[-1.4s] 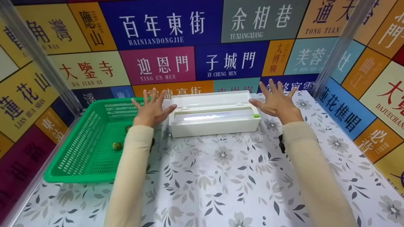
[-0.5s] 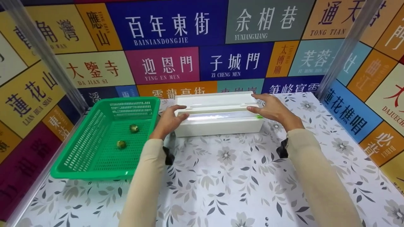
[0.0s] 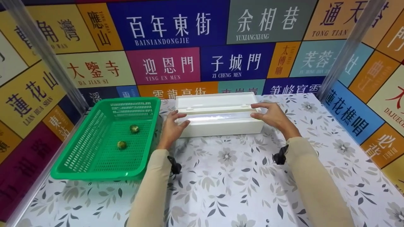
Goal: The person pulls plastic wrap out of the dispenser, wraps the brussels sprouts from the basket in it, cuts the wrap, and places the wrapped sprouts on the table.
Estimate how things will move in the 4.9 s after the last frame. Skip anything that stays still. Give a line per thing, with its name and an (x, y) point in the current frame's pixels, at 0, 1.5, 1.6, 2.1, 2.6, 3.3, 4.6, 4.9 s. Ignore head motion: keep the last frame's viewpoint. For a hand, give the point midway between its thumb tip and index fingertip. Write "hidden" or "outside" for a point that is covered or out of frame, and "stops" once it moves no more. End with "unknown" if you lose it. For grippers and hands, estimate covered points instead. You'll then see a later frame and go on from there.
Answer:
clear plastic wrap sheet: (218, 117) (217, 116) (218, 116) (218, 114) (218, 112) (218, 111) (218, 108) (218, 106)
left hand: (191, 115) (189, 113) (189, 112) (190, 110) (189, 106) (189, 105) (186, 98) (186, 95)
right hand: (255, 108) (253, 110) (254, 110) (254, 105) (254, 101) (253, 100) (255, 97) (257, 96)

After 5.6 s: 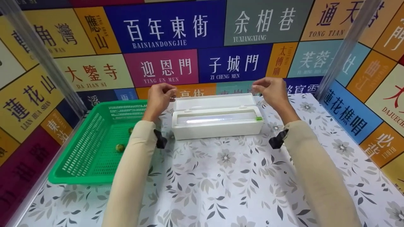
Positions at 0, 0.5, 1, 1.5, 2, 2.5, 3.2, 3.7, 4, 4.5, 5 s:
clear plastic wrap sheet: (215, 103) (216, 98) (216, 92) (216, 88) (217, 90) (219, 107) (219, 132) (220, 147) (219, 150) stops
left hand: (180, 87) (179, 77) (175, 65) (173, 57) (173, 62) (173, 93) (178, 141) (186, 177) (187, 180) stops
right hand: (257, 83) (260, 73) (262, 60) (264, 51) (269, 57) (276, 88) (276, 140) (272, 157) (268, 164) (259, 165) (266, 162)

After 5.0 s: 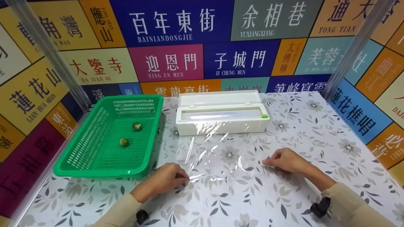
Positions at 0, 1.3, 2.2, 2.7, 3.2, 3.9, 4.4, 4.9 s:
left hand: (193, 178) (194, 168) (160, 103) (144, 85) (133, 94) (134, 113) (141, 123) (142, 123)
right hand: (271, 161) (270, 172) stops

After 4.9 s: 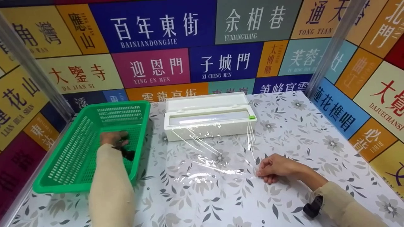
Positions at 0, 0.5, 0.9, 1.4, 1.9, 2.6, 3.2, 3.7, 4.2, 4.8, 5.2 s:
brussels sprout: (125, 132) (126, 130) (127, 118) (128, 106) (120, 95) (167, 106) (200, 125) (222, 148) (220, 157) (219, 165) (217, 166)
left hand: (129, 131) (131, 126) (133, 114) (133, 103) (124, 92) (170, 104) (203, 121) (225, 145) (224, 155) (222, 163) (220, 164)

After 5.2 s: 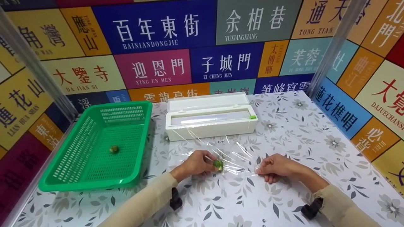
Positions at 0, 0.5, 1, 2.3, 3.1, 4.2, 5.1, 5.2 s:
left hand: (221, 163) (213, 164) (193, 175) (185, 167) (185, 166) (208, 157) (220, 160) (219, 160)
right hand: (263, 170) (264, 168) (265, 170) (260, 161) (258, 162) (239, 153) (226, 163) (225, 163)

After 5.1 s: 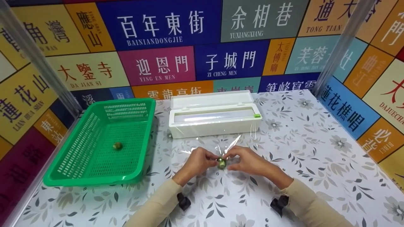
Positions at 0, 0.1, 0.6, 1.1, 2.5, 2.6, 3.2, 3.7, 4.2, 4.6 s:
clear plastic wrap sheet: (218, 146) (218, 146) (217, 143) (217, 142) (217, 136) (217, 136) (216, 134) (217, 132) (216, 130) (216, 129)
brussels sprout: (222, 163) (222, 163) (221, 160) (220, 156) (219, 149) (219, 149) (218, 146) (218, 143) (217, 140) (217, 137)
left hand: (223, 158) (222, 158) (222, 157) (223, 154) (222, 147) (221, 146) (219, 142) (220, 140) (220, 139) (219, 136)
right hand: (229, 162) (229, 161) (227, 160) (226, 155) (225, 145) (226, 145) (225, 144) (224, 142) (223, 139) (223, 135)

